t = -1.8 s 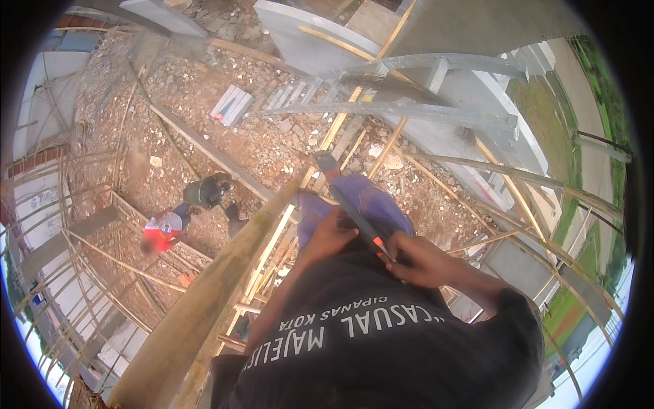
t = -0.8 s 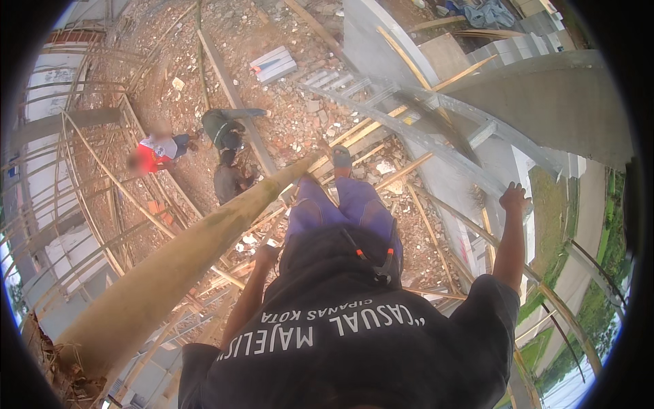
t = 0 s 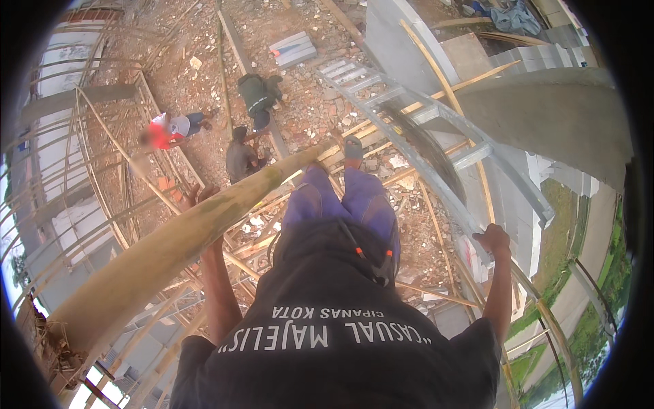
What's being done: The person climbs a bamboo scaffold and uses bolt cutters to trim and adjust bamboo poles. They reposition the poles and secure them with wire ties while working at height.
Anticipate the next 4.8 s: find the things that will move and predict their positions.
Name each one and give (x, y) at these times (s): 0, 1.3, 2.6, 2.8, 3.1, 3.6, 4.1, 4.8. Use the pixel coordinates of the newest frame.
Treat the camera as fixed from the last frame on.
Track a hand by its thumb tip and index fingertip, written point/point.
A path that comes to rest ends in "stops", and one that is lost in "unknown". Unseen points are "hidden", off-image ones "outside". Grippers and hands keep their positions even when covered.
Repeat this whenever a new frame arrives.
silver metal ladder: (432, 127) (411, 121) (407, 124) (398, 128) stops
left hand: (197, 203)/(205, 189) (286, 216)/(285, 217) (278, 223)/(280, 227) (279, 222)/(280, 226) (279, 218)/(281, 222) (277, 224)/(278, 228) (271, 226)/(273, 227) (266, 222)/(268, 224)
right hand: (476, 237)/(490, 235) (472, 232)/(486, 231) (462, 239)/(475, 238) (441, 253)/(453, 250) (429, 261)/(441, 256) (432, 217)/(438, 217) (430, 198)/(429, 195) (452, 190)/(452, 190)

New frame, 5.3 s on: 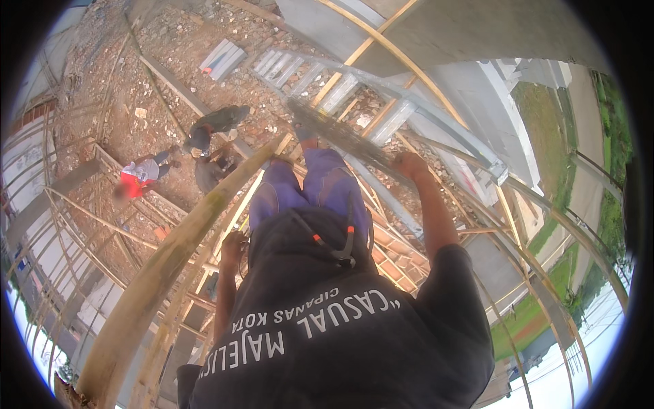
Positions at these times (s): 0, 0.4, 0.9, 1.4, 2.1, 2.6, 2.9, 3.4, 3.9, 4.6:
left hand: (243, 239)/(243, 235) (241, 236)/(243, 236) (246, 235)/(248, 234) (244, 235)/(245, 233) (241, 236)/(242, 235) (245, 234)/(247, 233) (248, 235)/(248, 232) (253, 230)/(254, 231) (255, 230)/(254, 231) (249, 227)/(249, 227)
right hand: (391, 163)/(398, 162) (397, 164)/(400, 161) (397, 157)/(404, 153) (421, 152)/(420, 147) (370, 158)/(373, 154) (359, 154)/(361, 151) (363, 154)/(361, 151) (361, 155)/(360, 150) (366, 159)/(362, 155) (363, 158)/(362, 157)

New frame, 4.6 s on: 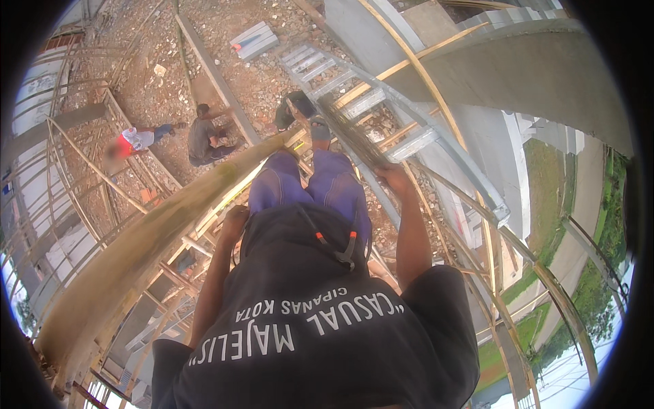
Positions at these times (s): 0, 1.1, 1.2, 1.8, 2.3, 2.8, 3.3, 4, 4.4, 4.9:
left hand: (248, 210)/(247, 210) (332, 173)/(330, 172) (347, 168)/(343, 170) (370, 164)/(369, 162) (368, 166)/(367, 163) stops

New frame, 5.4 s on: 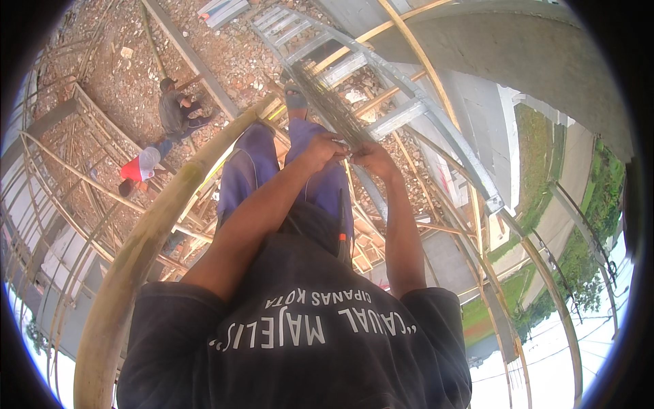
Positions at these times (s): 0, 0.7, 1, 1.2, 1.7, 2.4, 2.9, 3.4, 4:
left hand: (345, 149)/(343, 139) (338, 133)/(340, 135) (318, 107)/(324, 111) (304, 97)/(310, 100) (292, 85)/(296, 86) (282, 81)/(283, 82) (284, 77)/(285, 74) (299, 82)/(301, 79) (375, 125)/(377, 127)
right hand: (353, 160)/(354, 154) (359, 151)/(362, 152) (366, 155)/(367, 156) (375, 162)/(373, 164) (398, 177)/(395, 185) (401, 188)/(400, 190) (407, 189)/(405, 193) (435, 191)/(428, 200) (401, 170)/(395, 174)

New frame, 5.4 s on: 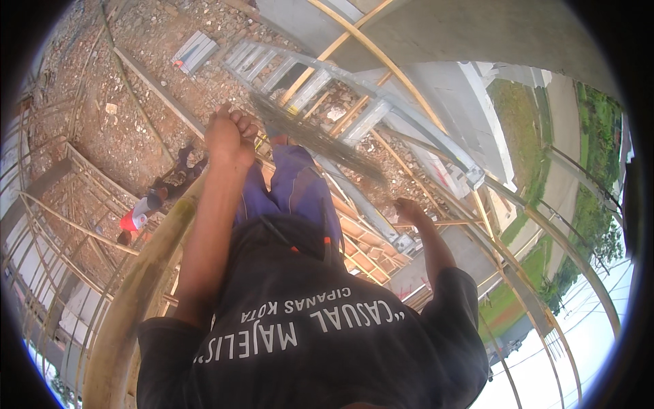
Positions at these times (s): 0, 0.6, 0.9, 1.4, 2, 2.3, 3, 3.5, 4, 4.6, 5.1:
few thin strands of tie wire: (261, 133) (203, 124) (84, 143) (241, 113) (407, 127) (447, 168) (443, 193) (412, 238) (434, 161) (196, 208) (166, 328)
left hand: (223, 107)/(233, 104) (128, 99)/(134, 94) unknown
right hand: (394, 206)/(395, 204) (398, 177)/(396, 174) (370, 138)/(373, 122) (355, 139)/(356, 128) (444, 141)/(388, 107) (518, 153)/(495, 111) (538, 138)/(532, 109) (573, 119)/(560, 71) (605, 144)/(609, 124) (205, 190)/(192, 188) (180, 342)/(179, 338)

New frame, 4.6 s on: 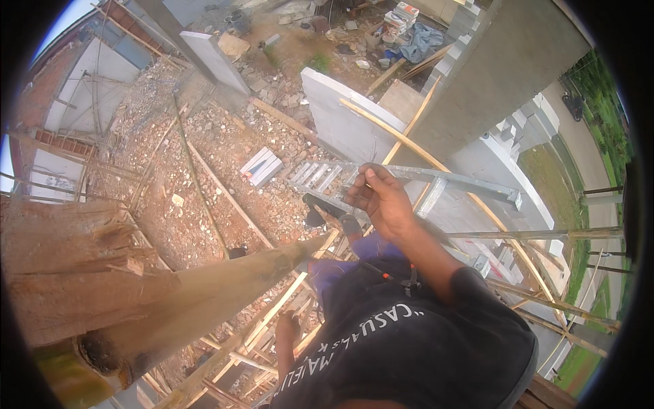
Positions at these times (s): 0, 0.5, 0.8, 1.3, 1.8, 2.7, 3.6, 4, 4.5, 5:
few thin strands of tie wire: (360, 186) (329, 250) (310, 291) (293, 314) (292, 318) (289, 313) hidden hidden hidden hidden
left hand: (296, 315)/(294, 310) (312, 273)/(305, 245) (293, 311)/(280, 280) (280, 326)/(273, 318) (283, 324)/(269, 317) (259, 332)/(270, 324) (322, 315)/(324, 314) (302, 323)/(305, 323) (267, 320)/(272, 320) (288, 326)/(292, 327)
right hand: (372, 169)/(361, 171) (346, 256)/(335, 268) (328, 297)/(319, 308) (314, 315)/(306, 320) (304, 322)/(301, 323) (308, 295)/(291, 282) (281, 198)/(293, 207) (260, 200)/(274, 230) (268, 208)/(270, 252) (270, 222)/(267, 246)

